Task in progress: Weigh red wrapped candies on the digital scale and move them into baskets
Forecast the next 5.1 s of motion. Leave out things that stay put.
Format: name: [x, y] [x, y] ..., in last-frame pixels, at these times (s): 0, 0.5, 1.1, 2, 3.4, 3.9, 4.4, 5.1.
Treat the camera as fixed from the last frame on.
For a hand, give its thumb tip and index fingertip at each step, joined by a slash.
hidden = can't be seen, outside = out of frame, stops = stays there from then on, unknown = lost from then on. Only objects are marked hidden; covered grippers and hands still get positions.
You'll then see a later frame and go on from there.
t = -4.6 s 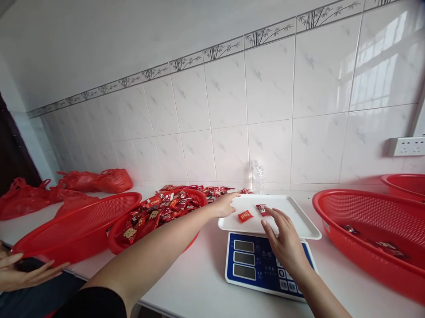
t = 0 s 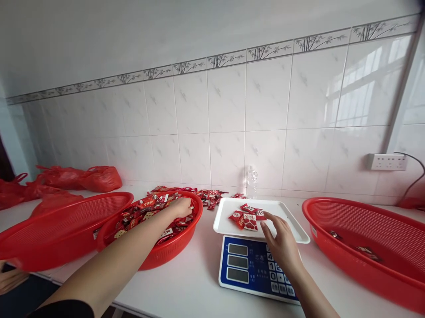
bunch of red wrapped candies: [248, 217] [248, 217] [248, 217] [231, 211] [196, 213] [198, 215] [193, 212] [200, 216]
left hand: [193, 206]/[190, 205] [231, 209]/[229, 207] [254, 204]/[254, 201] [216, 217]/[220, 211] [211, 209]/[217, 210] [219, 215]/[226, 213] [212, 208]/[215, 207] [214, 209]/[223, 210]
right hand: [263, 223]/[263, 214] [263, 222]/[262, 213] [262, 222]/[261, 213] [244, 221]/[243, 211] [241, 223]/[242, 217] [217, 221]/[219, 226] [235, 221]/[234, 212] [218, 212]/[221, 215]

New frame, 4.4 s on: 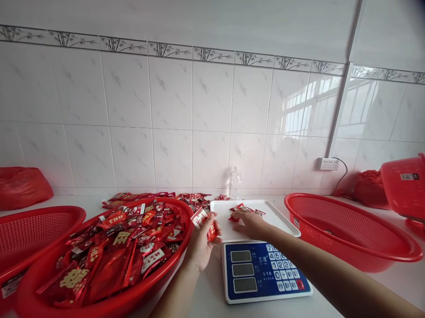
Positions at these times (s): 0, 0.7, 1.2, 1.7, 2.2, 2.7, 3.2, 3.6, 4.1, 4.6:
bunch of red wrapped candies: [206, 224] [219, 227] [210, 223] [212, 222] [210, 222] [208, 221] [211, 222] [209, 223] [213, 229] [218, 228]
left hand: [215, 215]/[215, 214] [219, 216]/[225, 216] [219, 219]/[218, 216] [220, 220]/[221, 218] [218, 218]/[217, 212] [219, 221]/[217, 215] [222, 222]/[219, 216] [220, 220]/[219, 214] [220, 221]/[220, 216] [224, 223]/[226, 220]
right hand: [234, 227]/[230, 217] [222, 219]/[224, 222] [235, 210]/[238, 201] [233, 207]/[236, 207] [219, 219]/[214, 208] [238, 219]/[237, 205] [239, 217]/[237, 211] [218, 220]/[212, 212] [222, 202]/[217, 198] [216, 202]/[211, 199]

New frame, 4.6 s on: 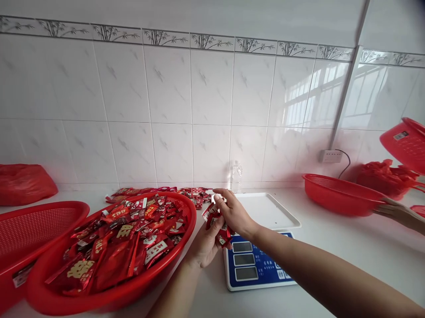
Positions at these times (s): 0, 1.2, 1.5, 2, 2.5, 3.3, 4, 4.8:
bunch of red wrapped candies: [218, 221] [204, 225] [220, 214] [315, 180] hidden hidden hidden hidden
left hand: [224, 216]/[227, 213] [187, 209]/[219, 197] [197, 206]/[226, 203] [200, 203]/[218, 196] [202, 204]/[217, 197] [236, 217]/[236, 217] [184, 237]/[189, 223] [183, 198]/[184, 196]
right hand: [216, 195]/[212, 192] [191, 230]/[192, 214] [212, 213]/[212, 207] [308, 175]/[312, 172] [331, 194]/[332, 189] [269, 216]/[267, 206] stops

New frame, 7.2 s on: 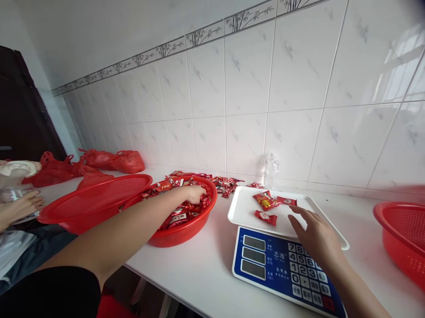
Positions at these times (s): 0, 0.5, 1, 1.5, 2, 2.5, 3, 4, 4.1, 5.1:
bunch of red and yellow wrapped candies: [269, 205] [269, 205] [269, 205] [269, 205] [269, 205] [269, 205] [269, 205] [274, 200] [274, 200] [279, 206]
left hand: [198, 206]/[205, 201] [196, 208]/[205, 205] [201, 211]/[210, 201] [196, 208]/[207, 205] [200, 214]/[207, 204] [200, 198]/[203, 196] [217, 185]/[219, 184] [300, 210]/[291, 196] [300, 210]/[293, 199] [290, 217]/[285, 206]
right hand: [291, 217]/[290, 209] [290, 217]/[289, 209] [290, 217]/[289, 209] [290, 217]/[289, 210] [290, 217]/[289, 209] [291, 216]/[288, 210] [304, 209]/[331, 190] [305, 206]/[316, 189] [306, 205]/[316, 189] [306, 207]/[310, 192]

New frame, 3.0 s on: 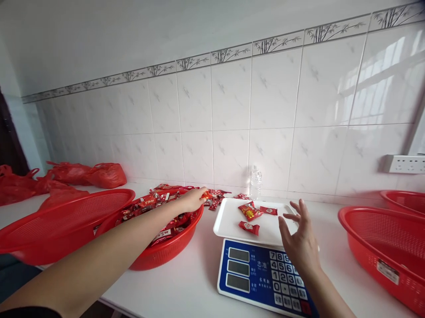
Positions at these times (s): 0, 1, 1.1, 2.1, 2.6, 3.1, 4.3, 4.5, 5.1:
bunch of red and yellow wrapped candies: [253, 216] [258, 211] [259, 211] [262, 217] [255, 216] stops
left hand: [205, 199]/[207, 197] [281, 220]/[274, 207] [281, 220]/[276, 209] [272, 226]/[268, 216] [194, 211]/[194, 211] [196, 213]/[196, 216] [195, 213]/[200, 214] [196, 213]/[201, 214] [200, 211]/[201, 212]
right hand: [282, 218]/[301, 200] [283, 215]/[291, 199] [284, 214]/[290, 199] [284, 216]/[286, 202] [282, 220]/[283, 206] [281, 220]/[279, 210] [279, 218]/[276, 209] [280, 218]/[276, 209] [283, 216]/[295, 196]

